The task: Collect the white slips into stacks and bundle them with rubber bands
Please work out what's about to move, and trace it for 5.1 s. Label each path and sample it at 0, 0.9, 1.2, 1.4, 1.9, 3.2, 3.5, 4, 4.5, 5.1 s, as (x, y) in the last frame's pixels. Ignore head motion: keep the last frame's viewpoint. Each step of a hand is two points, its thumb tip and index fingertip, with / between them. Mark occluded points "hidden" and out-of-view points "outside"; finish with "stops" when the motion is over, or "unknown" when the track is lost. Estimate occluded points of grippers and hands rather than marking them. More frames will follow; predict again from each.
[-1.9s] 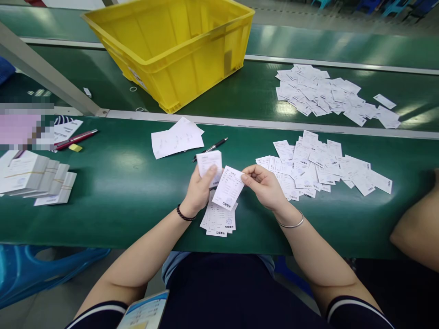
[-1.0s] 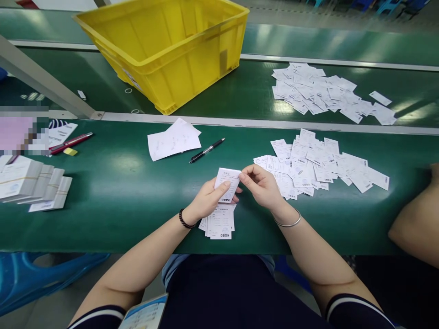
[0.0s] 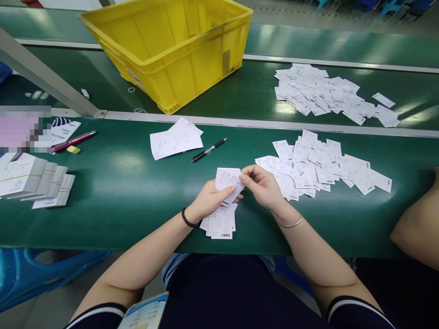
handful of white slips: (229, 185) (228, 185) (230, 186) (230, 185) (225, 182) (231, 186) (214, 171) (219, 176) (228, 185) (204, 166)
left hand: (239, 187)/(240, 185) (234, 182)/(239, 189) (239, 186)/(243, 190) (240, 185)/(242, 186) (235, 185)/(236, 181) (240, 190)/(240, 192) (223, 170)/(227, 170) (225, 173)/(230, 176) (238, 186)/(238, 188) (203, 159)/(211, 158)
right hand: (239, 176)/(241, 176) (243, 173)/(243, 177) (241, 175)/(242, 177) (240, 175)/(241, 176) (240, 176)/(239, 176) (240, 176)/(242, 180) (240, 177)/(240, 177) (235, 180)/(235, 183) (241, 176)/(241, 178) (234, 187)/(234, 186)

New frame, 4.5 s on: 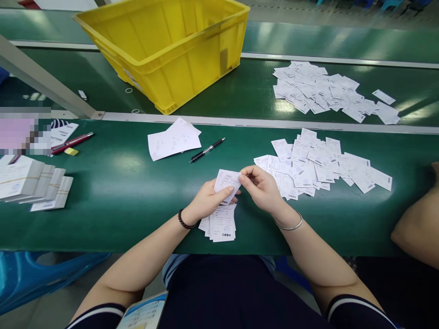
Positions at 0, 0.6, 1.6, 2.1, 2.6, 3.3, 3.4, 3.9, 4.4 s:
stack of white slips: (221, 223) (221, 223) (221, 223) (207, 224) (201, 230) (185, 277) (183, 283) (198, 224) (195, 221)
handful of white slips: (227, 186) (203, 166) (236, 183) hidden hidden hidden hidden hidden hidden
left hand: (237, 186)/(237, 189) (201, 159)/(210, 159) (205, 179)/(206, 162) unknown
right hand: (240, 176)/(240, 178) (233, 187)/(233, 186) (244, 176)/(244, 172) (219, 243)/(209, 196) (217, 239)/(203, 202) (200, 279)/(187, 240) (194, 296)/(187, 245) (220, 201)/(218, 195) (218, 198)/(215, 191)

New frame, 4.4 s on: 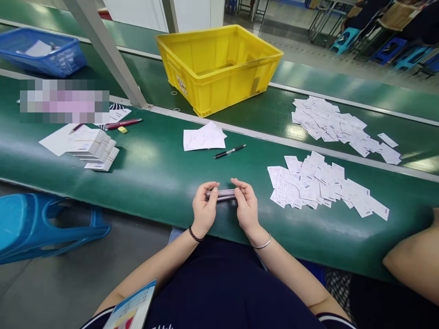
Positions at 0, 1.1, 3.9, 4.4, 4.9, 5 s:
stack of white slips: (225, 194) (228, 192) (230, 168) (222, 168) (230, 166) (230, 166)
clear bag of rubber bands: hidden hidden hidden outside (274, 109) (269, 118)
left hand: (217, 188)/(217, 185) (221, 186)/(222, 183) (239, 186)/(237, 178) (240, 191)/(237, 180) (239, 185)/(237, 177) (239, 184)/(237, 177)

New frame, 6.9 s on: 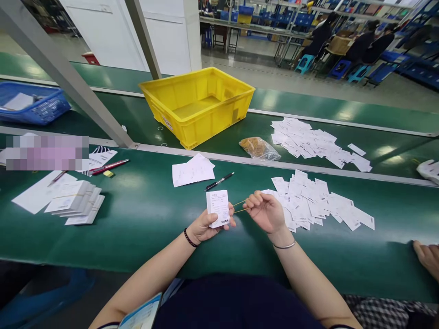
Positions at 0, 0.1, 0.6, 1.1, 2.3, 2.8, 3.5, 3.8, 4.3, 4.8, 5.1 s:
stack of white slips: (218, 208) (220, 211) (232, 210) (234, 212) (257, 220) (198, 193) (157, 174) stops
rubber band: (239, 207) (244, 207) (229, 235) (246, 213) hidden (199, 189) (163, 170) stops
left hand: (219, 216)/(230, 208) (222, 219)/(233, 211) (239, 229)/(235, 218) (229, 218)/(230, 208) (213, 209)/(224, 217) (198, 196)/(197, 189) (214, 194)/(207, 177) (263, 215)/(262, 201) (248, 202)/(249, 196) (251, 204)/(246, 195) (240, 195)/(241, 194)
right hand: (260, 193)/(259, 204) (260, 195)/(254, 194) (231, 257)/(218, 231) (237, 222)/(237, 198) (263, 204)/(253, 208) (245, 209)/(241, 205) (278, 207)/(276, 198) (274, 202)/(271, 189) (265, 191)/(269, 183) (256, 201)/(261, 189) (263, 206)/(260, 196)

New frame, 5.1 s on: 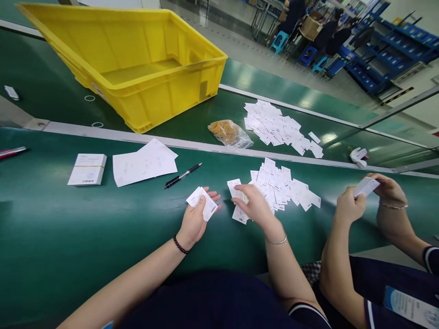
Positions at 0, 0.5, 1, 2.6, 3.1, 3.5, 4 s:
small bunch of white slips: (202, 203) (206, 207) (217, 212) (205, 202) (208, 209) (215, 211) (216, 216)
left hand: (206, 193)/(208, 190) (215, 198)/(216, 196) (225, 211)/(226, 203) (220, 214)/(218, 206) (216, 203)/(218, 199) (231, 220)/(227, 205) (227, 212)/(228, 207)
right hand: (232, 201)/(229, 190) (254, 190)/(250, 186) (230, 194)/(229, 187) (179, 203)/(180, 194) (269, 214)/(261, 197) (234, 224)/(239, 209) (256, 218)/(256, 194)

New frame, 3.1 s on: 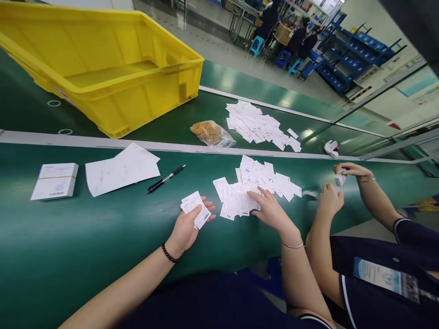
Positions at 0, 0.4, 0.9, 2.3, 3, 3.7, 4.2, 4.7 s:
small bunch of white slips: (196, 209) (203, 211) (204, 216) (195, 207) (195, 209) (204, 216) (198, 213) (198, 213)
left hand: (204, 203)/(205, 199) (218, 217)/(214, 204) (214, 211)/(216, 206) (203, 201)/(204, 195) (206, 204)/(206, 198) (212, 212)/(216, 206) (204, 203)/(208, 202) (204, 205)/(206, 199)
right hand: (256, 208)/(248, 193) (222, 222)/(227, 206) (245, 214)/(243, 191) (213, 193)/(213, 191) (229, 263)/(234, 229) (231, 197)/(232, 187) (234, 183)/(228, 178) (238, 191)/(236, 179)

